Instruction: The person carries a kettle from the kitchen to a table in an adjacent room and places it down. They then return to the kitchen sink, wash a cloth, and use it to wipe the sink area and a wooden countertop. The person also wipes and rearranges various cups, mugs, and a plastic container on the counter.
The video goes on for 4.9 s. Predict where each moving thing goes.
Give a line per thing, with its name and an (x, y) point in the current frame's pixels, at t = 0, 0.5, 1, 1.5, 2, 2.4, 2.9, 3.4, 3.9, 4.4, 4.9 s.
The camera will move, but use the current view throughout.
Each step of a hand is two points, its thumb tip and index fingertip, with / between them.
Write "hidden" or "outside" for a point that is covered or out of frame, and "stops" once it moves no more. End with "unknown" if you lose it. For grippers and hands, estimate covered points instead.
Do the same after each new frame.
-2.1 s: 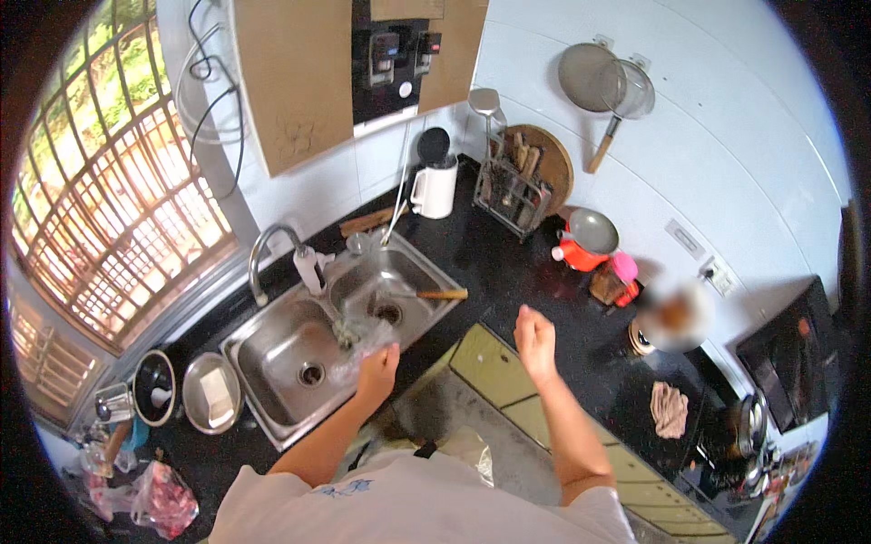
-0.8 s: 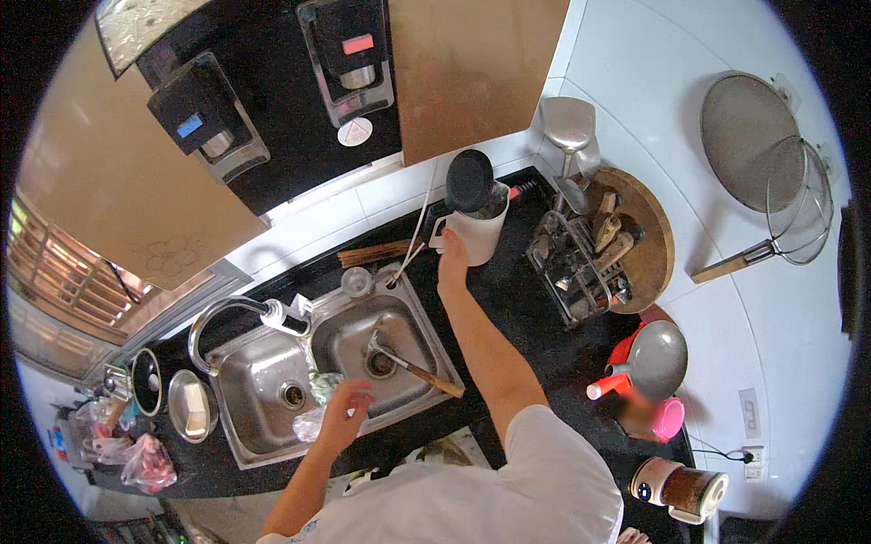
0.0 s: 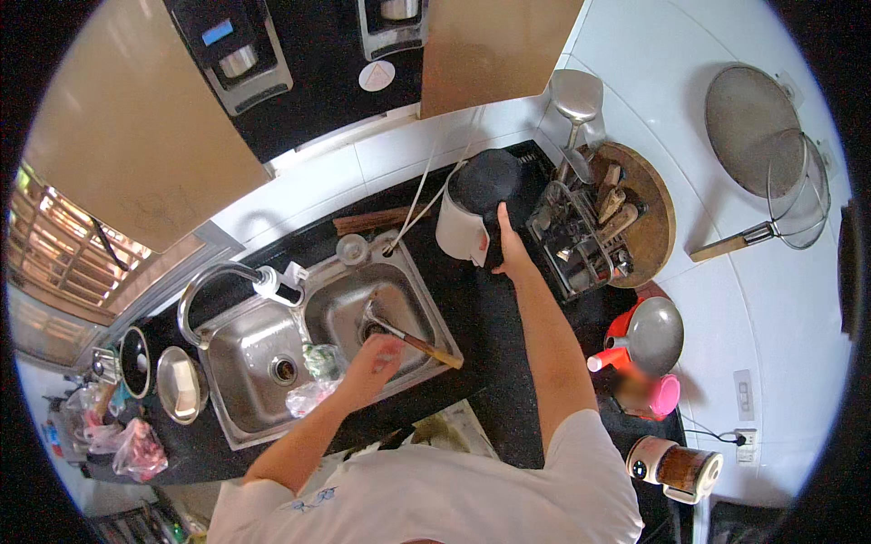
white electric kettle with black lid: (475, 214) (485, 272) (477, 296) (495, 356) (489, 442) (482, 526) outside outside hidden hidden hidden
left hand: (401, 363)/(401, 345) (485, 269)/(440, 236) (446, 271)/(446, 265) (464, 329)/(468, 327) (499, 442)/(506, 449) (485, 529)/(490, 528) outside unknown
right hand: (501, 201)/(501, 227) (513, 276)/(507, 295) (501, 341)/(512, 326) (502, 409)/(510, 403) (483, 501)/(493, 494) outside outside unknown

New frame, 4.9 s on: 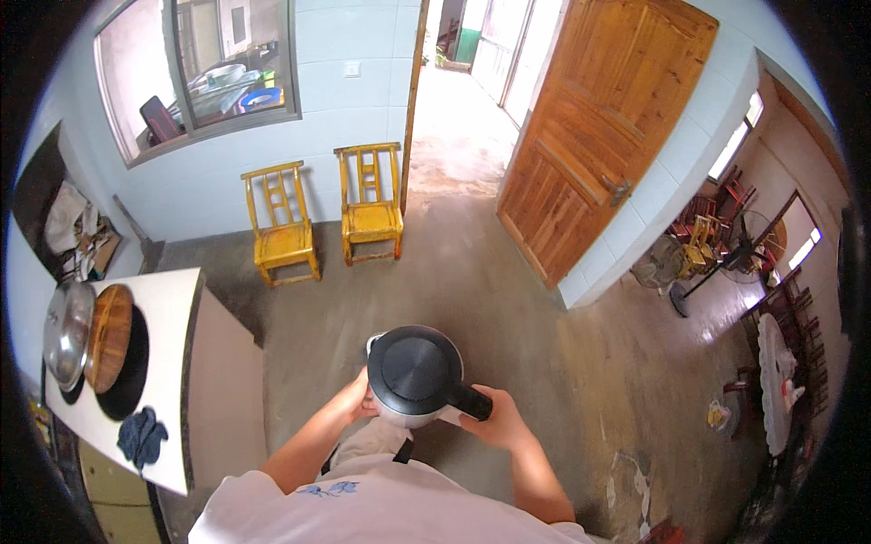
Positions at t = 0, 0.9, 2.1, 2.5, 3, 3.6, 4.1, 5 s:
white electric kettle with black lid: (414, 375) (466, 136) (465, 67) (465, 58) (462, 47) (459, 42) (456, 36) (449, 31)
left hand: (368, 363)/(385, 385) (440, 144)/(446, 163) (450, 71)/(455, 78) (453, 63)/(457, 68) (452, 51)/(454, 56) (450, 46)/(452, 49) (448, 39)/(450, 40) (442, 34)/(444, 36)
right hand: (460, 421)/(462, 404) (492, 128)/(492, 126) (479, 62)/(478, 62) (477, 52)/(476, 52) (473, 43)/(472, 43) (468, 37)/(467, 37) (463, 34)/(462, 34) (455, 28)/(455, 29)

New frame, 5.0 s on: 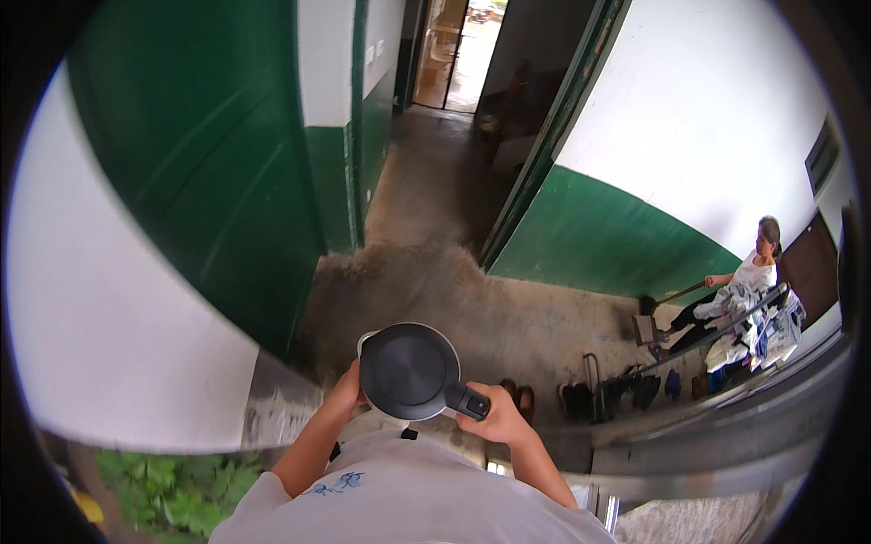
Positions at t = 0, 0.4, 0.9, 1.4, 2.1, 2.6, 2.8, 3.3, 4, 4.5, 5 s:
white electric kettle with black lid: (410, 373) (433, 214) (438, 123) (451, 81) (456, 56) (470, 43) (468, 40) (474, 36) (488, 35) stops
left hand: (359, 355)/(379, 370) (394, 217)/(404, 231) (410, 128)/(417, 141) (434, 82)/(437, 92) (446, 53)/(447, 63) (469, 36)/(465, 34) (475, 25)/(470, 25) (491, 26)/(497, 27) (482, 44)/(480, 48) (487, 40)/(487, 44) (486, 35)/(488, 37)
right hand: (458, 417)/(465, 408) (472, 220)/(470, 214) (466, 119)/(464, 116) (465, 79)/(465, 79) (464, 53)/(465, 56) (474, 46)/(474, 47) (472, 42)/(472, 43) (475, 37)/(475, 38) (490, 36)/(489, 37) (495, 31)/(495, 32) (497, 29)/(498, 29)

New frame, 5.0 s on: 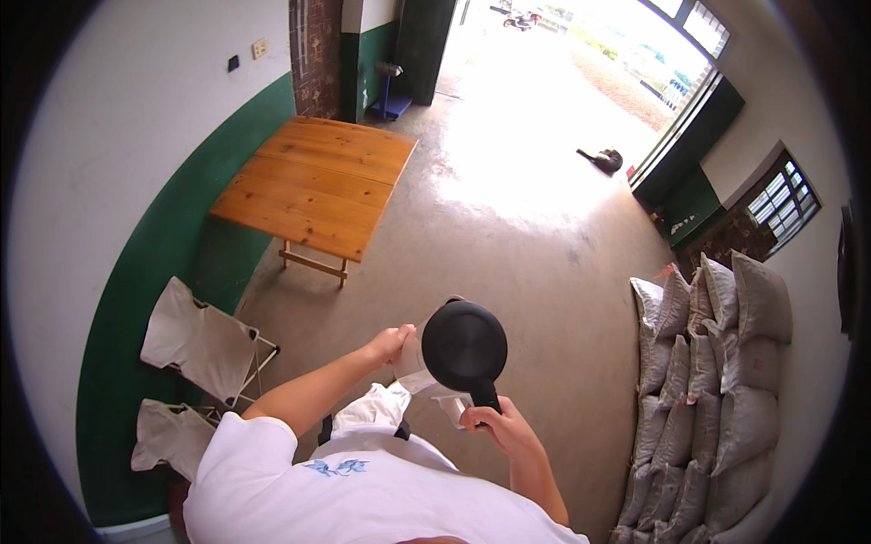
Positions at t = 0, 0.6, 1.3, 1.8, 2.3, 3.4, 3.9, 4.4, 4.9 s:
white electric kettle with black lid: (453, 351) (519, 161) (515, 87) (507, 64) (502, 47) (463, 21) (435, 11) (410, 6) (380, 1)
left hand: (413, 322)/(415, 345) (483, 166)/(484, 180) (489, 93)/(493, 101) (486, 74)/(489, 78) (485, 54)/(488, 56) (453, 29)/(453, 29) (426, 18)/(427, 22) (400, 11)/(402, 13) (371, 7)/(372, 10)
right hand: (472, 408)/(472, 420) (557, 153)/(541, 175) (540, 74)/(534, 88) (527, 51)/(525, 62) (517, 37)/(515, 46) (475, 12)/(475, 19) (446, 2)/(447, 7) outside/(420, 3) outside

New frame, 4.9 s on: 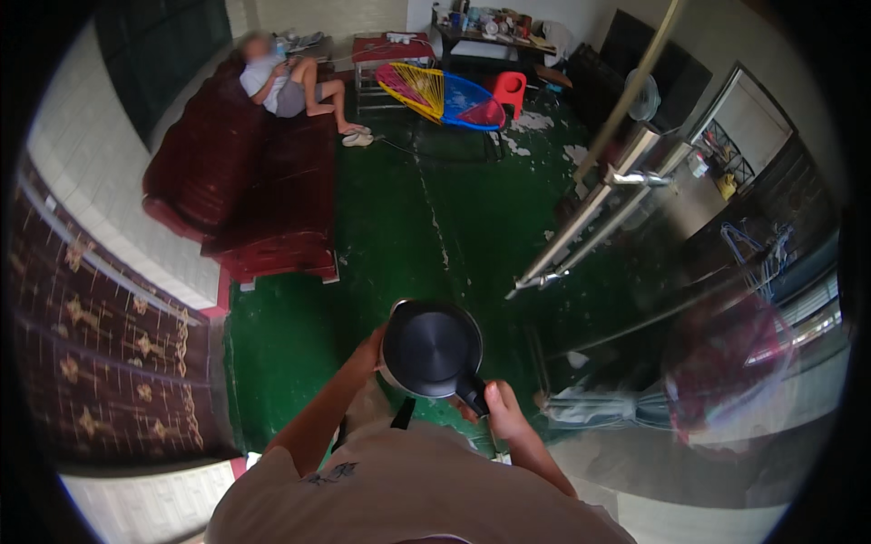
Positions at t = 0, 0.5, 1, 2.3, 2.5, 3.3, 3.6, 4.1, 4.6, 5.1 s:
white electric kettle with black lid: (430, 350) (468, 199) (538, 137) (685, 160) (697, 167) (715, 162) (716, 157) (709, 144) (702, 131) (695, 127)
left hand: (384, 324)/(399, 332) (439, 194)/(445, 204) (524, 139)/(527, 150) (671, 161)/(671, 169) (684, 166)/(682, 175) (704, 158)/(703, 166) (706, 152)/(705, 160) (702, 140)/(700, 146) (679, 142)/(675, 139) (687, 146)/(684, 139)
right hand: (492, 385)/(470, 411) (505, 190)/(477, 220) (572, 127)/(545, 147) (696, 152)/(692, 159) (706, 161)/(705, 165) (723, 161)/(722, 165) (724, 157)/(724, 161) (719, 148)/(718, 150) (709, 141)/(709, 142) (703, 136)/(702, 137)

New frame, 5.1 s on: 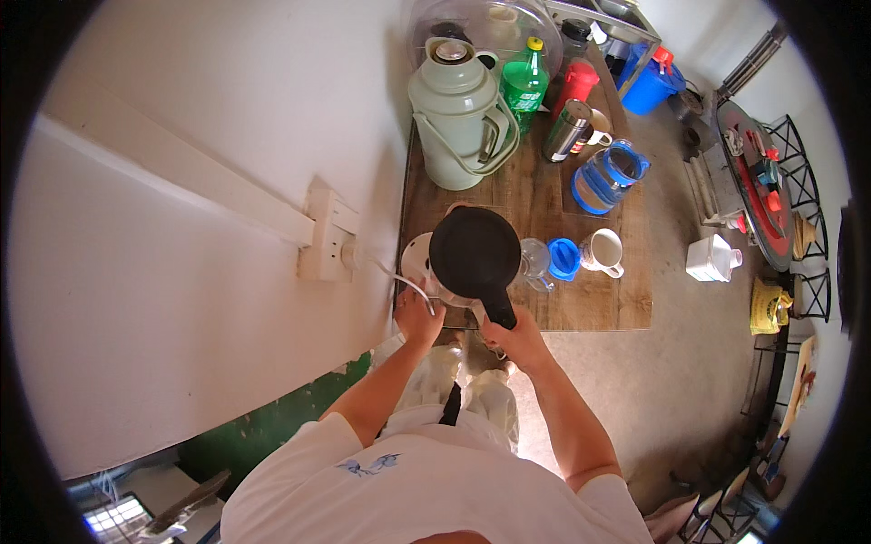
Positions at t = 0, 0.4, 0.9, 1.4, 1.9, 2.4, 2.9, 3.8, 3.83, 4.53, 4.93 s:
white electric kettle with black lid: (474, 256) (462, 247) (449, 248) (443, 250) (439, 246) (444, 262) stops
grey cleaning cloth: (734, 141) (734, 141) (734, 141) (734, 141) (734, 141) (734, 141) (734, 141) (734, 141) (734, 141) (708, 110) outside
left hand: (437, 306)/(421, 279) (444, 317)/(416, 287) (443, 307)/(409, 278) (444, 334)/(426, 310) (465, 342)/(465, 313) (533, 371)/(533, 350) (684, 379)/(692, 363) (724, 185)/(726, 164) (722, 181)/(723, 162) (672, 86)/(663, 73) (649, 16)/(629, 3)
right hand: (482, 328)/(486, 330) (472, 313)/(478, 315) (465, 315)/(468, 315) (459, 313)/(464, 314) (442, 305)/(455, 294) (570, 378)/(586, 365) (703, 391)/(713, 390) (745, 201)/(748, 191) (741, 194)/(744, 184) (703, 111)/(702, 114) (639, 15)/(633, 15)

